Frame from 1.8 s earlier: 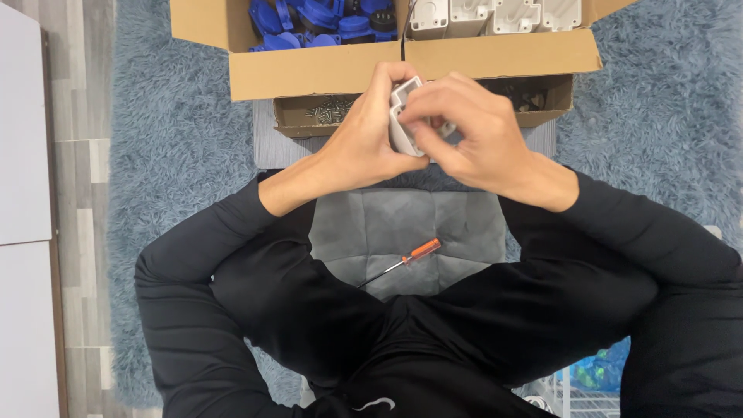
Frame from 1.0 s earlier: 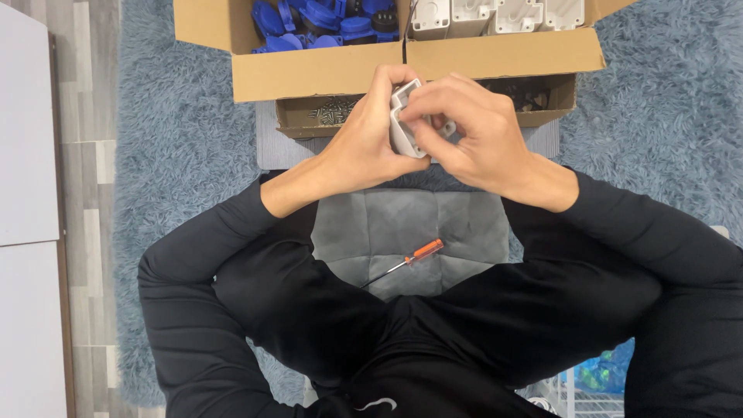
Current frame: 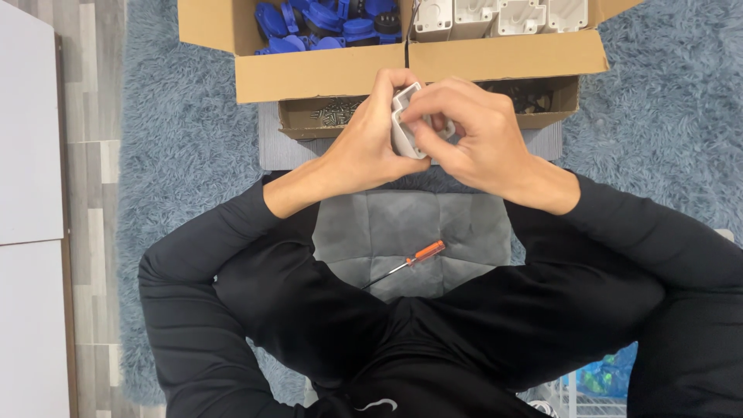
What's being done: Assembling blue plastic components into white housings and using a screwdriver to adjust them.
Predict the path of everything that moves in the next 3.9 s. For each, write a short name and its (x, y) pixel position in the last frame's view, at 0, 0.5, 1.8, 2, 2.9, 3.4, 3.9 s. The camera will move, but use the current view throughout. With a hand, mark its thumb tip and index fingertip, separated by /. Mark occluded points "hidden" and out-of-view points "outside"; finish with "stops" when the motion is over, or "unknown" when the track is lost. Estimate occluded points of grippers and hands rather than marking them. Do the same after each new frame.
white plastic housing: (407, 121) (406, 119) (419, 120) (419, 117) (416, 113) (415, 118) (373, 85)
left hand: (430, 156)/(419, 98) (428, 156)/(417, 95) (445, 139)/(432, 67) (439, 128)/(431, 71) (429, 118)/(424, 67) (427, 123)/(425, 70) (392, 87)/(366, 48)
right hand: (414, 116)/(409, 119) (413, 117)/(409, 122) (440, 102)/(438, 107) (430, 106)/(430, 109) (422, 100)/(419, 107) (422, 99)/(417, 104) (454, 107)/(447, 105)

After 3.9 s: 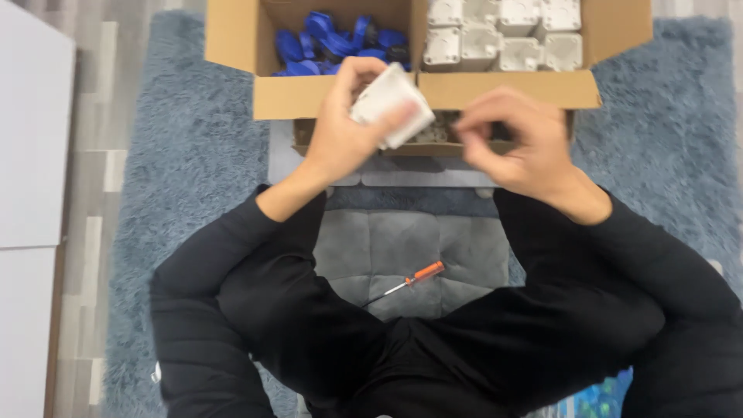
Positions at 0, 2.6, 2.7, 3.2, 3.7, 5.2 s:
white plastic housing: (392, 106) hidden hidden hidden (599, 5) (599, 5)
white housing with blue cap: hidden hidden hidden (645, 389) (561, 138) (454, 119)
left hand: (410, 109)/(387, 74) (434, 133)/(440, 125) (459, 145)/(467, 137) (516, 163)/(522, 158) (492, 126)/(512, 86) (458, 115)/(450, 88)
right hand: (465, 130)/(459, 128) (636, 319)/(661, 317) (613, 344)/(648, 338) (629, 387)/(662, 380) (557, 164)/(570, 107) (443, 143)/(455, 98)

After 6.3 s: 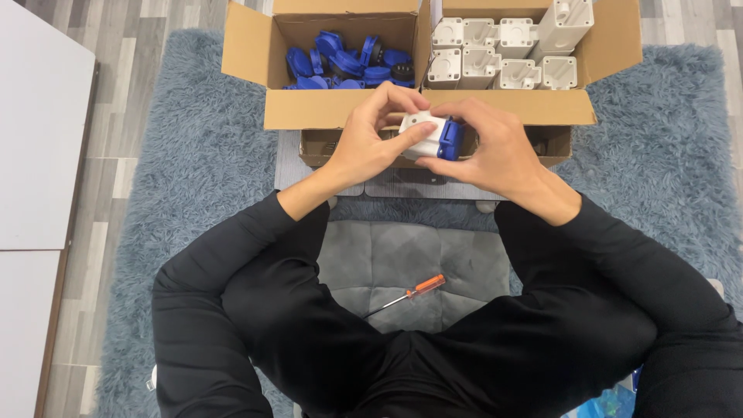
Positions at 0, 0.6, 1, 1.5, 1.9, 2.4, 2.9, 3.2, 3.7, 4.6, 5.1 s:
white housing with blue cap: (431, 137) (441, 135) (487, 107) (496, 111) (493, 113) (500, 117) (504, 122) (483, 153) (431, 158) (406, 136) (361, 98)
orange-handled screwdriver: (410, 293) (410, 293) (410, 293) (410, 293) (410, 293) (415, 275) (421, 238) (395, 139) (404, 117) (533, 75) (559, 38)
left hand: (430, 128)/(418, 113) (424, 121)/(434, 114) (441, 133)/(427, 124) (460, 211)/(449, 205) (403, 328)/(429, 317) (402, 284)/(428, 278) (422, 245)/(440, 255) (412, 140)/(423, 127) (434, 183)/(440, 130) (401, 142)/(407, 104) (366, 93)/(356, 65)
right hand: (420, 156)/(430, 112) (429, 155)/(442, 112) (468, 127)/(496, 83) (480, 130)/(507, 86) (476, 133)/(504, 88) (485, 137)/(512, 92) (494, 140)/(517, 92) (481, 180)/(508, 114) (431, 201)/(453, 118) (647, 36)/(622, 32) (593, 90)/(588, 46)

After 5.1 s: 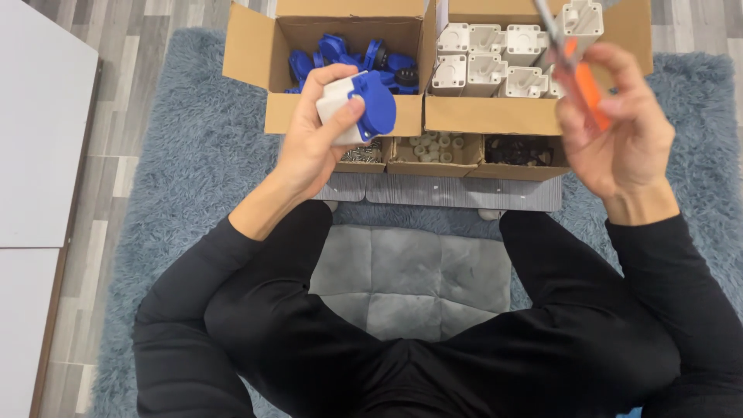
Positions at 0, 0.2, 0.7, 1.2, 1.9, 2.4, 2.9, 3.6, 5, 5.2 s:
white housing with blue cap: (355, 108) (345, 103) (335, 99) stops
orange-handled screwdriver: (560, 52) (521, 103) (508, 115) (497, 116) (485, 121) (483, 117) (484, 120) (486, 120) (485, 115) (483, 112)
left hand: (360, 104)/(350, 74) (363, 113)/(341, 76) (358, 114)/(332, 74) (366, 119)/(339, 83) (355, 120)/(344, 75) (353, 122)/(343, 77) (354, 122)/(344, 80) (355, 120)/(341, 81) stops
right hand: (594, 106)/(589, 61) (572, 130)/(560, 107) (575, 114)/(575, 103) (567, 108)/(559, 105) (541, 117)/(524, 104) (529, 119)/(525, 100) (531, 115)/(521, 102) (538, 100)/(525, 108) (532, 103)/(525, 100) (527, 119)/(528, 98)

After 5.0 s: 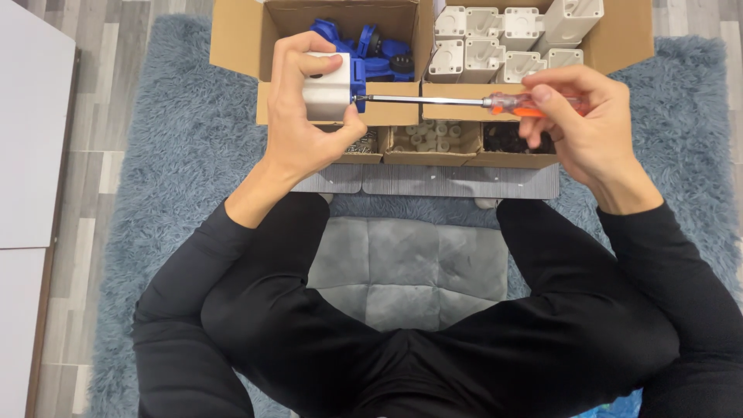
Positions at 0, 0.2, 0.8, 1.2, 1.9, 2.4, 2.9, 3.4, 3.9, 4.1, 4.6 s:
white housing with blue cap: (332, 86) (331, 84) (330, 86) (331, 86) (330, 86) (328, 85) (315, 105) (321, 109) (327, 111) stops
orange-handled screwdriver: (484, 102) (482, 100) (483, 104) (484, 103) (488, 98) (482, 97) (456, 110) (476, 92) (498, 106) stops
left hand: (350, 106)/(333, 67) (349, 105)/(331, 66) (349, 107)/(331, 68) (350, 107)/(330, 68) (351, 108)/(329, 68) (349, 99)/(329, 66) (335, 114)/(320, 93) (338, 130)/(327, 92) (351, 116)/(346, 97) (353, 119)/(349, 112) (351, 114)/(348, 109)
right hand: (533, 88)/(524, 86) (527, 106)/(528, 84) (540, 84)/(520, 89) (551, 87)/(527, 86) (542, 96)/(541, 80) (538, 90)/(528, 85) (504, 102)/(496, 97) (532, 88)/(521, 81) (562, 99)/(553, 85) (561, 100)/(554, 91) (567, 92)/(560, 89)

